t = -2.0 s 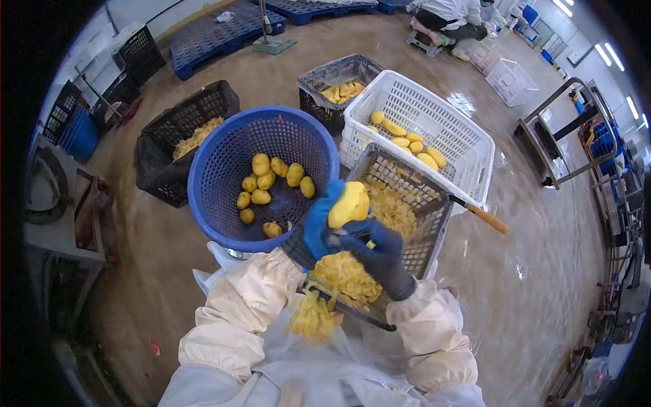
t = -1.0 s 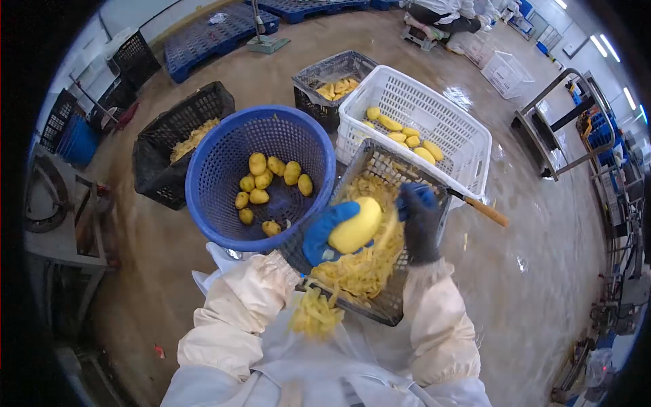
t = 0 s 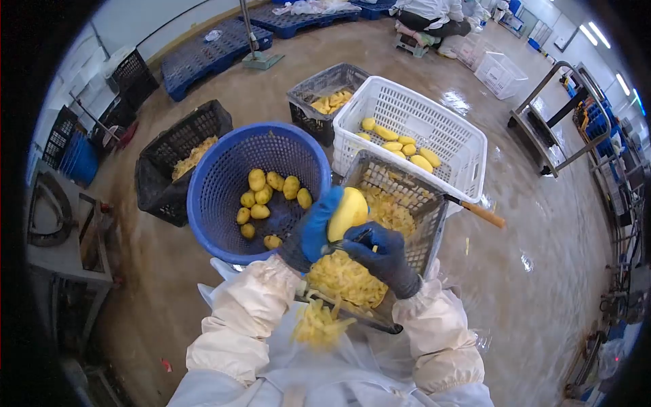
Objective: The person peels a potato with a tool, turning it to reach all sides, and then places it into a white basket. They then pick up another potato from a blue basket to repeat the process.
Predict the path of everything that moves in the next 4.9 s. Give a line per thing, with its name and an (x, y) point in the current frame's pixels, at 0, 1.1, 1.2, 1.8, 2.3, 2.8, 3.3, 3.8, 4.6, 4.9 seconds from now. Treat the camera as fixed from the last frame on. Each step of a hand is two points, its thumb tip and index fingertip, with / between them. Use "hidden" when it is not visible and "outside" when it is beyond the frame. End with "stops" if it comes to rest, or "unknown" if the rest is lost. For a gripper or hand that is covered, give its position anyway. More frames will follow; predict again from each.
large yellow potato: (348, 214) (343, 218) (342, 220) (346, 228) (359, 238) (356, 234) (352, 239) (349, 235) (346, 226) (346, 231)
metal vegetable peeler: (338, 244) (352, 228) (331, 250) (396, 202) (402, 199) (386, 203) (395, 198) (405, 192) (401, 189) (376, 204)
left hand: (334, 198)/(356, 202) (327, 203)/(351, 207) (328, 211)/(347, 207) (334, 209)/(360, 211) (370, 261)/(366, 203) (366, 257)/(358, 198) (341, 211)/(367, 220) (339, 208)/(367, 220) (330, 195)/(370, 213) (340, 209)/(360, 210)
right hand: (348, 246)/(353, 239) (361, 229)/(362, 229) (340, 251)/(342, 248) (409, 201)/(398, 201) (413, 193)/(406, 194) (403, 200)/(394, 205) (399, 194)/(397, 198) (409, 191)/(407, 192) (414, 193)/(408, 194) (386, 203)/(384, 205)

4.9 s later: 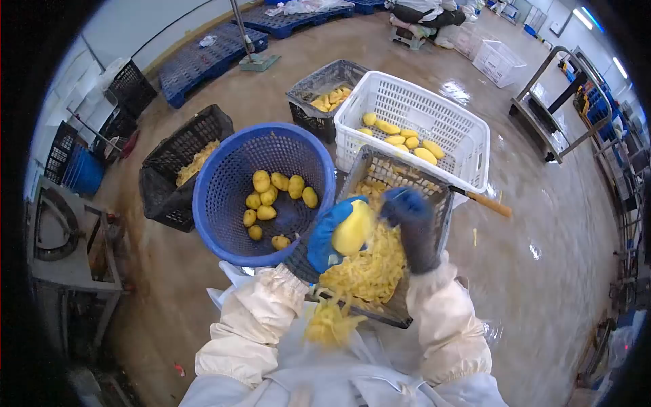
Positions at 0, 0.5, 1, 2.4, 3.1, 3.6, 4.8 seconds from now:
large yellow potato: (352, 228) (345, 222) (343, 224) (334, 239) (342, 210) (340, 208) (332, 205)
metal vegetable peeler: (380, 199) (411, 179) (404, 183) (387, 199) (358, 209) (391, 193) (345, 209)
left hand: (344, 206)/(365, 206) (338, 200)/(359, 197) (334, 199)/(360, 202) (334, 205)/(373, 224) (330, 190)/(343, 193) (332, 192)/(336, 192) (320, 183)/(335, 189)
right hand: (390, 198)/(389, 200) (428, 183)/(421, 187) (408, 189)/(406, 192) (408, 196)/(400, 199) (366, 212)/(366, 210) (398, 186)/(396, 188) (363, 207)/(362, 205)

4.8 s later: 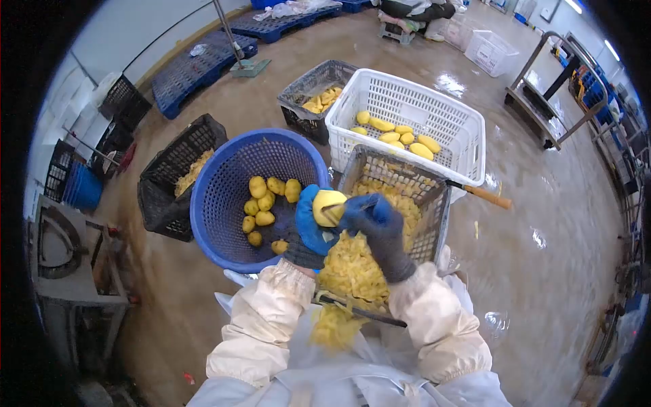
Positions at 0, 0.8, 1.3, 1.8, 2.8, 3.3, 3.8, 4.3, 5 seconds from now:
large yellow potato: (329, 208) (320, 217) (381, 150) (402, 145) stops
metal vegetable peeler: (335, 213) (397, 203) (406, 196) (401, 194) (357, 203) (337, 226) (332, 233) (366, 206) (323, 247)
oblong yellow potato: (280, 246) (280, 246) hidden hidden hidden (305, 211) (349, 219) (345, 231) (342, 219)
left hand: (311, 187)/(327, 192) (325, 194)/(350, 200) (381, 137)/(387, 137) (332, 207)/(336, 194) (295, 234)/(294, 225) (290, 207)/(308, 195) (331, 200)/(354, 203) (326, 215)/(355, 217) (318, 208)/(348, 208)
right hand: (353, 210)/(352, 208) (410, 189)/(403, 190) (426, 190)/(417, 193) (423, 194)/(413, 189) (375, 192)/(369, 195) (357, 214)/(350, 214) (347, 231)/(349, 226) (377, 199)/(375, 201) (340, 242)/(341, 232)

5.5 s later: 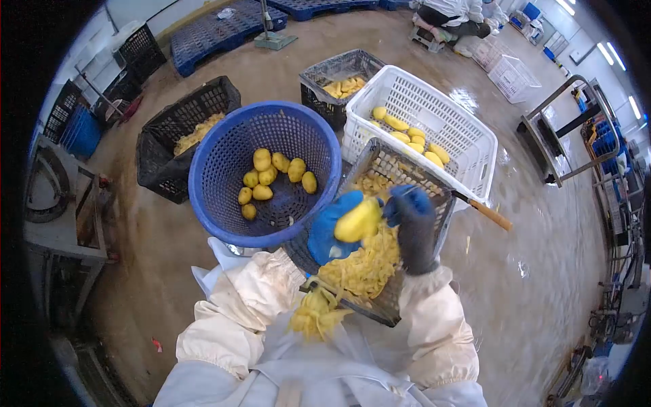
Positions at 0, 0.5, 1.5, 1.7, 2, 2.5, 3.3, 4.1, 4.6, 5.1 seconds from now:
metal vegetable peeler: (384, 200) (412, 186) (391, 200) (352, 217) (351, 219) (337, 228) (340, 229) (388, 207) (395, 201) (379, 215)
oblong yellow potato: (358, 221) (368, 232) (354, 209) (352, 214) (350, 204) (352, 207) (354, 210) (365, 215) (366, 211) (371, 215)
left hand: (352, 204)/(374, 205) (365, 207)/(389, 218) (338, 183)/(369, 191) (345, 186)/(373, 198) (344, 196)/(368, 193) (336, 193)/(356, 194) (338, 200)/(357, 198) (373, 234)/(377, 194) (375, 229)/(376, 179) (369, 227)/(382, 184)
right hand: (397, 192)/(393, 192) (419, 185)/(418, 188) (400, 196)/(398, 197) (367, 217)/(368, 215) (367, 220)/(368, 218) (362, 221)/(363, 219) (355, 226)/(358, 222) (403, 193)/(398, 198) (408, 194)/(404, 202) (394, 197)/(393, 204)

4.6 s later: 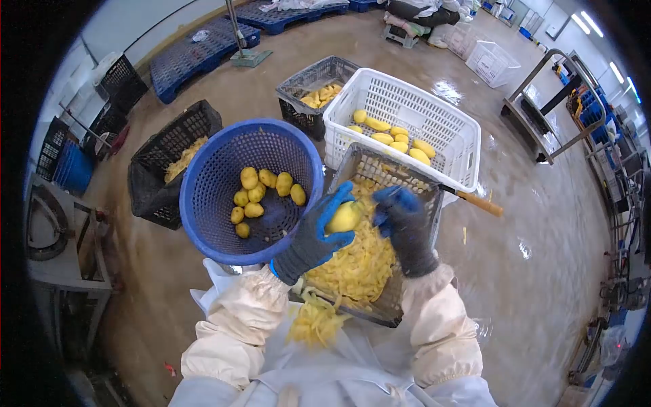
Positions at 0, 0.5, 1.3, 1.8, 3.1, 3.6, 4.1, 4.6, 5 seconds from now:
metal vegetable peeler: (371, 205) (356, 220) (390, 196) (359, 214) (392, 182) (371, 203) (376, 217) (352, 217) (382, 195)
oblong yellow potato: (344, 218) (345, 222) (334, 213) (330, 222) (328, 214) (326, 204) (345, 214) (341, 218) (340, 219)
left hand: (356, 235)/(349, 186) (350, 234)/(354, 190) (341, 221)/(346, 189) (330, 215)/(346, 192) (316, 194)/(341, 199) (317, 189)/(336, 189) (342, 221)/(352, 199) (356, 238)/(357, 204) (344, 229)/(352, 198)
right hand: (383, 196)/(380, 204) (369, 200)/(369, 208) (409, 183)/(400, 186) (378, 201)/(373, 205) (408, 179)/(404, 179) (387, 195)/(378, 196) (399, 193)/(385, 195) (369, 207)/(366, 213) (389, 187)/(385, 192)

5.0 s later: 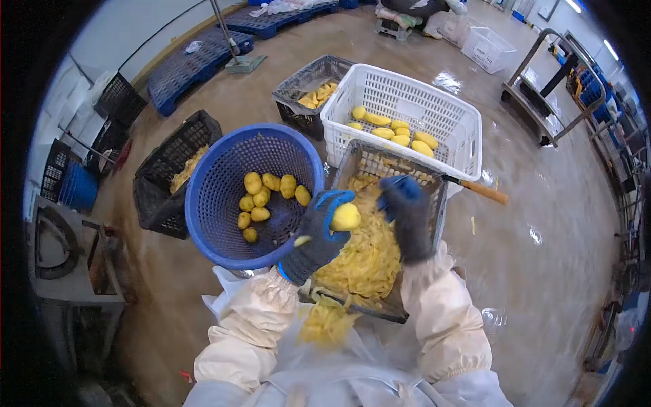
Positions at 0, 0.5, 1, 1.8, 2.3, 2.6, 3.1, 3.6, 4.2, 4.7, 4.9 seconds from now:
metal vegetable peeler: (380, 190) (377, 193) (386, 193) (416, 189) (392, 194) (377, 195) (350, 204) (337, 212) (383, 181) (359, 200) (363, 201)
oblong yellow potato: (345, 217) (341, 215) (331, 204) (348, 205) (400, 136) stops
plump yellow potato: (252, 183) (252, 183) (252, 183) (252, 183) (252, 183) (252, 183) (253, 181) (255, 168) (341, 234) (332, 234) (326, 216)
left hand: (344, 227)/(350, 196) (353, 228)/(348, 194) (346, 220)/(343, 186) (364, 200)/(373, 200) (369, 136)/(378, 136) (249, 174)/(256, 182) (264, 182)/(248, 180) (254, 166)/(263, 166) (332, 211)/(354, 219) (324, 205)/(349, 212) (299, 192)/(340, 196)
right hand: (387, 182)/(383, 187) (387, 184)/(383, 190) (409, 181)/(400, 185) (429, 182)/(422, 186) (407, 187)/(397, 188) (394, 186)/(387, 190) (363, 188)/(358, 196) (349, 196)/(347, 201) (389, 175)/(387, 178) (369, 192)/(365, 194) (373, 192)/(371, 193)

